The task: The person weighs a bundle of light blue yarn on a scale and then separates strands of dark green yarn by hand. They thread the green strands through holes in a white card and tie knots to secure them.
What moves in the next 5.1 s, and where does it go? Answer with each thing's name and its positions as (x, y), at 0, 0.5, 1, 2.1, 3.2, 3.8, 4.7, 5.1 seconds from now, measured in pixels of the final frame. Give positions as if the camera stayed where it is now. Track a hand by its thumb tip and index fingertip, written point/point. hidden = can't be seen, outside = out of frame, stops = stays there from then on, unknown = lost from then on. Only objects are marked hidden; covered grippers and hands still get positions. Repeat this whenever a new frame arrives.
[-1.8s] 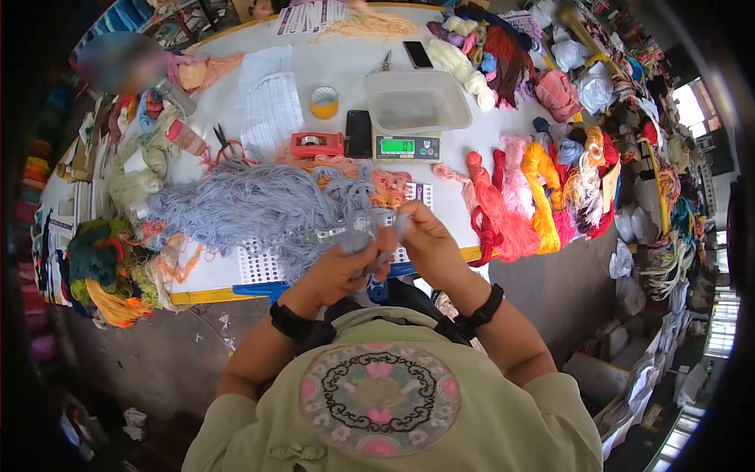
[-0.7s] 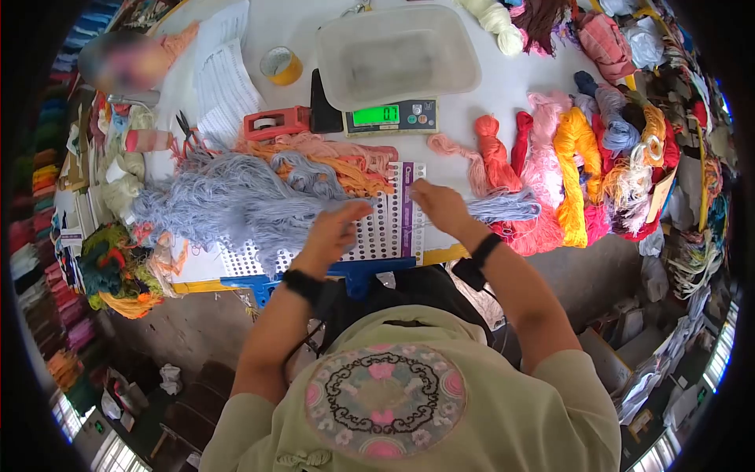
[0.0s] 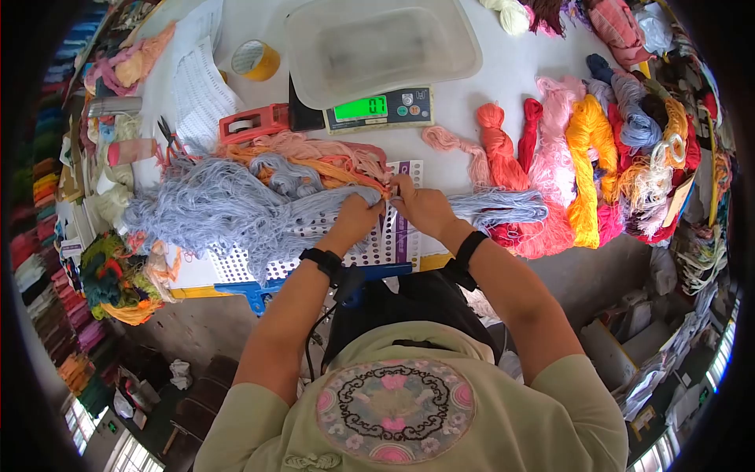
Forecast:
small light blue yarn hank: (472, 206) (469, 207) (359, 192) (343, 198) (301, 205) (316, 194) (234, 243) (117, 323)
left hand: (383, 201)/(382, 204) (381, 205)/(380, 208) (353, 197)/(349, 193) (361, 196)/(370, 198) (278, 196)/(278, 187) (344, 214)/(340, 204) (211, 223)/(231, 210) (95, 332)/(96, 318)
right hand: (394, 203)/(395, 183) (395, 205)/(393, 182) (393, 200)/(394, 180) (392, 200)/(394, 181) (396, 204)/(392, 182) (396, 189)/(397, 182) (400, 204)/(404, 178) (370, 265)/(369, 250)

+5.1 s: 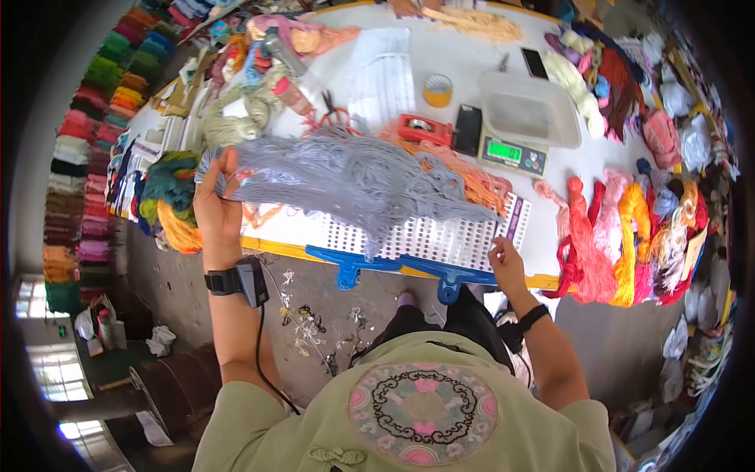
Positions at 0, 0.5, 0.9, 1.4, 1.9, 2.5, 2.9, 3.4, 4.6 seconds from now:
small light blue yarn hank: (254, 175) (285, 376) (255, 388) (305, 433) outside outside (276, 469) outside hidden
left hand: (219, 162)/(232, 153) (287, 417)/(306, 401) (218, 393)/(257, 384) (315, 432)/(336, 426) outside outside outside outside (293, 398)/(293, 389)
right hand: (491, 254)/(494, 242) (295, 394)/(258, 349) (297, 406)/(280, 387) (290, 435)/(281, 437) outside outside/(288, 471) (261, 458)/(268, 448) (277, 398)/(273, 392) (459, 366)/(468, 361)

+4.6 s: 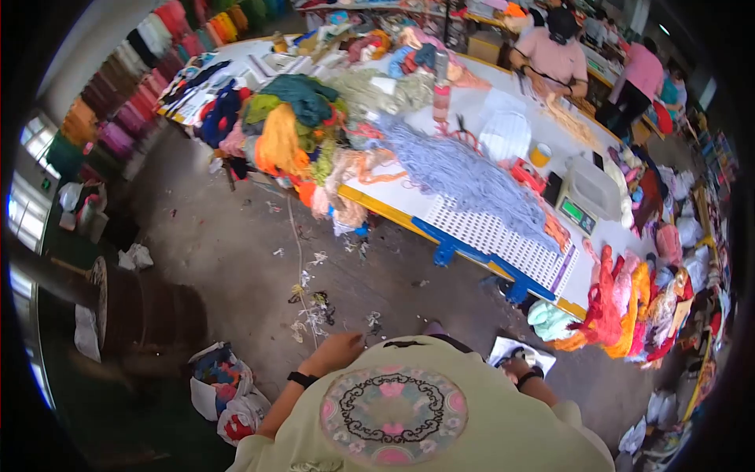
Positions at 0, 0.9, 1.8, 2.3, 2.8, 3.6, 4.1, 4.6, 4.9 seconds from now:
left hand: (364, 346)/(362, 338) (440, 220)/(441, 221) (492, 192)/(485, 187) stops
right hand: (501, 367)/(506, 367) (505, 271)/(505, 277) (530, 210)/(529, 222) stops

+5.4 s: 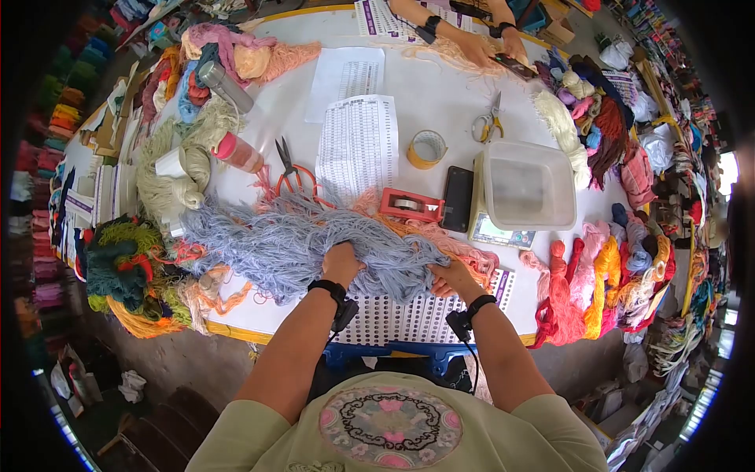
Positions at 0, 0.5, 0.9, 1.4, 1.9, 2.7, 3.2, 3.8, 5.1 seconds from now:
right hand: (429, 266)/(437, 283) (429, 266)/(437, 282) (429, 265)/(437, 282) (429, 266)/(437, 282) (429, 265)/(437, 282) (429, 265)/(437, 283) (429, 265)/(437, 282) (429, 265)/(436, 279) (427, 261)/(425, 253)

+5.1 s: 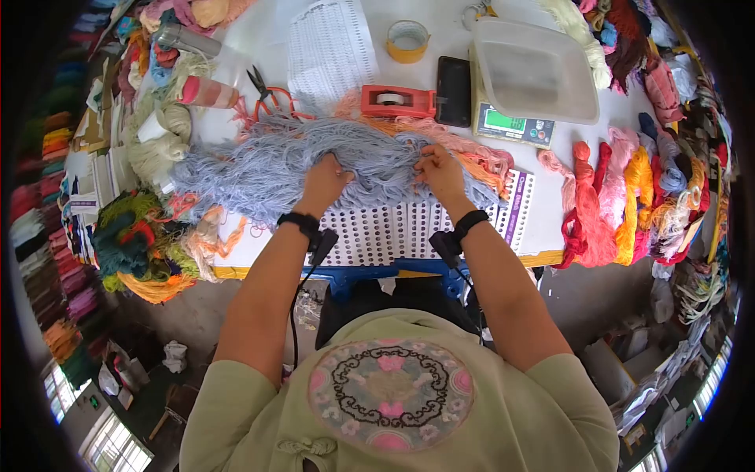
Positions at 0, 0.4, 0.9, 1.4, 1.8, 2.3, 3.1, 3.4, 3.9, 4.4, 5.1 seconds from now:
large bundle of light blue yarn strands: (309, 168) (305, 173) (300, 170) (313, 161) (308, 152) stops
left hand: (349, 178)/(336, 164) (316, 229)/(320, 234) (306, 194)/(292, 191) (306, 189)/(296, 184) (288, 234)/(283, 215) (267, 336)/(277, 324) (292, 371)/(295, 351) (255, 345)/(250, 324) (123, 290)/(108, 281) (114, 262)/(102, 244) (119, 260)/(103, 243)
right hand: (425, 162)/(422, 153) (423, 155)/(421, 152) (424, 155)/(423, 153) (433, 239)/(432, 225) (426, 330)/(432, 326) (402, 335)/(406, 330) (442, 325)/(446, 324) (430, 305)/(434, 303) (363, 320)/(368, 319) (340, 318)/(344, 316) (327, 332)/(332, 332)

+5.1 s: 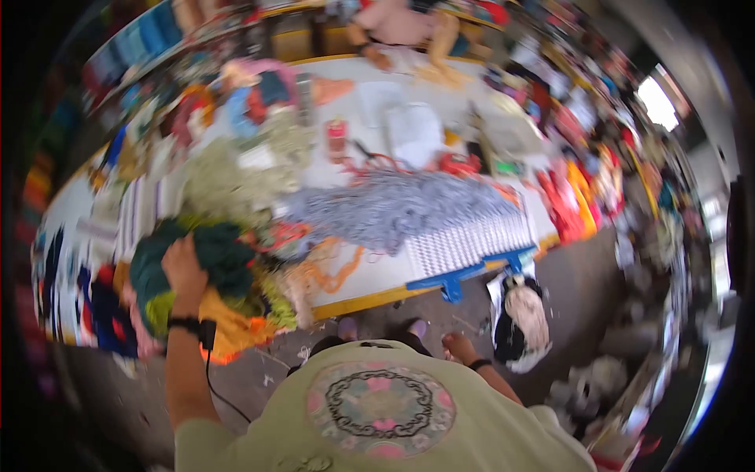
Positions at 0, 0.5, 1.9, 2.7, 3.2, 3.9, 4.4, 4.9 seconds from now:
dark green yarn bundle: (195, 260) (197, 258) (197, 257) (106, 259) (236, 284) (466, 262) (526, 248) (523, 246)
left hand: (200, 269)/(189, 234) (198, 267)/(190, 234) (208, 264)/(198, 233) (99, 286)/(100, 270) (247, 288)/(253, 244) (508, 268)/(512, 286) (560, 254)/(559, 274) (530, 254)/(530, 258)
right hand: (444, 342)/(446, 343) (506, 300)/(501, 298) (666, 436)/(660, 444) (500, 244)/(498, 248) (312, 313)/(274, 231) (546, 241)/(524, 234) (581, 234)/(557, 231) (563, 257)/(556, 229)

